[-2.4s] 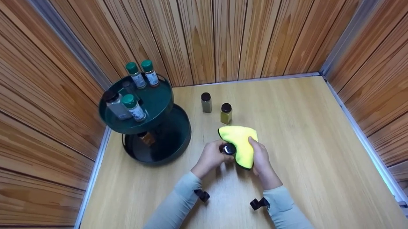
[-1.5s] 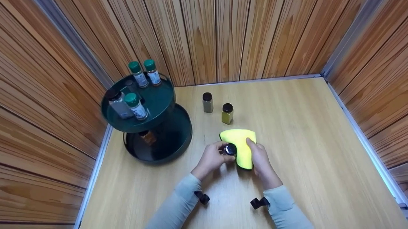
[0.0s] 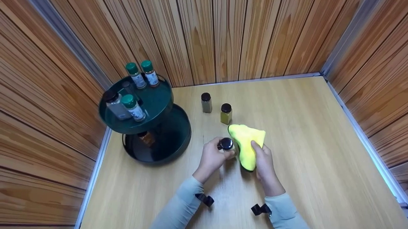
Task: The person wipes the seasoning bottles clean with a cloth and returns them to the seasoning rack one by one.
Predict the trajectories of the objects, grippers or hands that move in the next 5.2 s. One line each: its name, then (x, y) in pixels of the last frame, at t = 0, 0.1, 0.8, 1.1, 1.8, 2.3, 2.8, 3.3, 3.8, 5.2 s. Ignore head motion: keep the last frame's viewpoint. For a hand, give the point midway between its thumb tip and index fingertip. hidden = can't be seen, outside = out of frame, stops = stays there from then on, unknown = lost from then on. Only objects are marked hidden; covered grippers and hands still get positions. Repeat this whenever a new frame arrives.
yellow cloth with black trim: (246, 142) (246, 142) (243, 146) (243, 146) (240, 144) (240, 142) (236, 147) (240, 143) (244, 141) (253, 141)
black-capped bottle of white seasoning: (227, 146) (226, 144) (228, 143) (221, 140) (223, 141) (223, 145) (219, 141) (209, 139) (189, 139) (160, 141)
left hand: (234, 148) (234, 145) (233, 142) (227, 140) (227, 141) (227, 145) (224, 140) (215, 139) (194, 137) (163, 137)
right hand: (253, 142) (252, 142) (251, 142) (256, 142) (249, 140) (251, 138) (246, 141) (254, 137) (256, 138) (262, 141)

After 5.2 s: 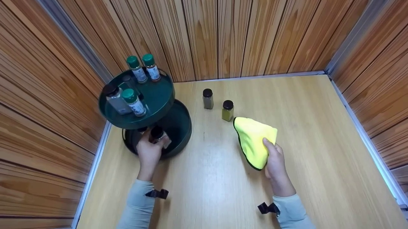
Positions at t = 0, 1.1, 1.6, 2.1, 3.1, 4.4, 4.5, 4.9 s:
yellow cloth with black trim: (254, 139) (261, 139) (262, 140) (263, 139) (265, 139) (267, 136) stops
left hand: (164, 132) (161, 134) (161, 135) (161, 136) (181, 135) (224, 116) (226, 114) (232, 112)
right hand: (264, 139) (271, 139) (272, 140) (273, 139) (274, 139) (278, 136) stops

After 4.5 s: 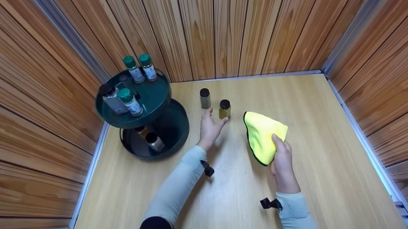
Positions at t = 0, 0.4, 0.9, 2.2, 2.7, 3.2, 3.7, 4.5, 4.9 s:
yellow cloth with black trim: (264, 134) (263, 134) (263, 134) (263, 133) (255, 135) (245, 135) (231, 136) (220, 143) (218, 138)
black-capped bottle of yellow seasoning: (224, 109) (224, 109) (225, 108) (226, 135) (223, 145) (221, 148) (220, 147) hidden hidden
left hand: (222, 114) (229, 111) (230, 108) (231, 136) (229, 146) (227, 149) (226, 148) (223, 145) (223, 149)
right hand: (274, 135) (274, 134) (274, 134) (273, 133) (266, 134) (253, 135) (237, 136) (224, 155) (225, 145)

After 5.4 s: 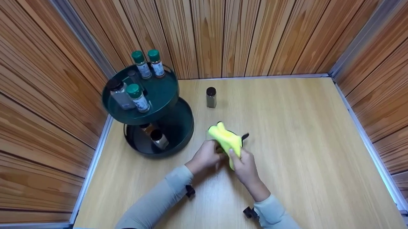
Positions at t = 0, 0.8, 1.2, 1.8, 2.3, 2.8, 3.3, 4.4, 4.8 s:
yellow cloth with black trim: (227, 140) (239, 137) (239, 137) (239, 139) (239, 142) (240, 139) (240, 139) (250, 136) (250, 135)
right hand: (231, 150) (246, 138) (247, 137) (247, 138) (246, 142) (246, 141) (248, 138) (260, 135) (260, 135)

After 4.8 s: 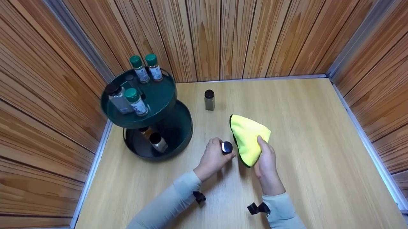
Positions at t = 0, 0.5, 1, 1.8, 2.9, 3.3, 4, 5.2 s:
yellow cloth with black trim: (249, 137) (238, 138) (235, 143) (237, 143) (237, 144) (238, 140) (240, 138) (244, 138)
right hand: (258, 136) (246, 138) (239, 143) (242, 143) (244, 144) (246, 141) (250, 137) (256, 137)

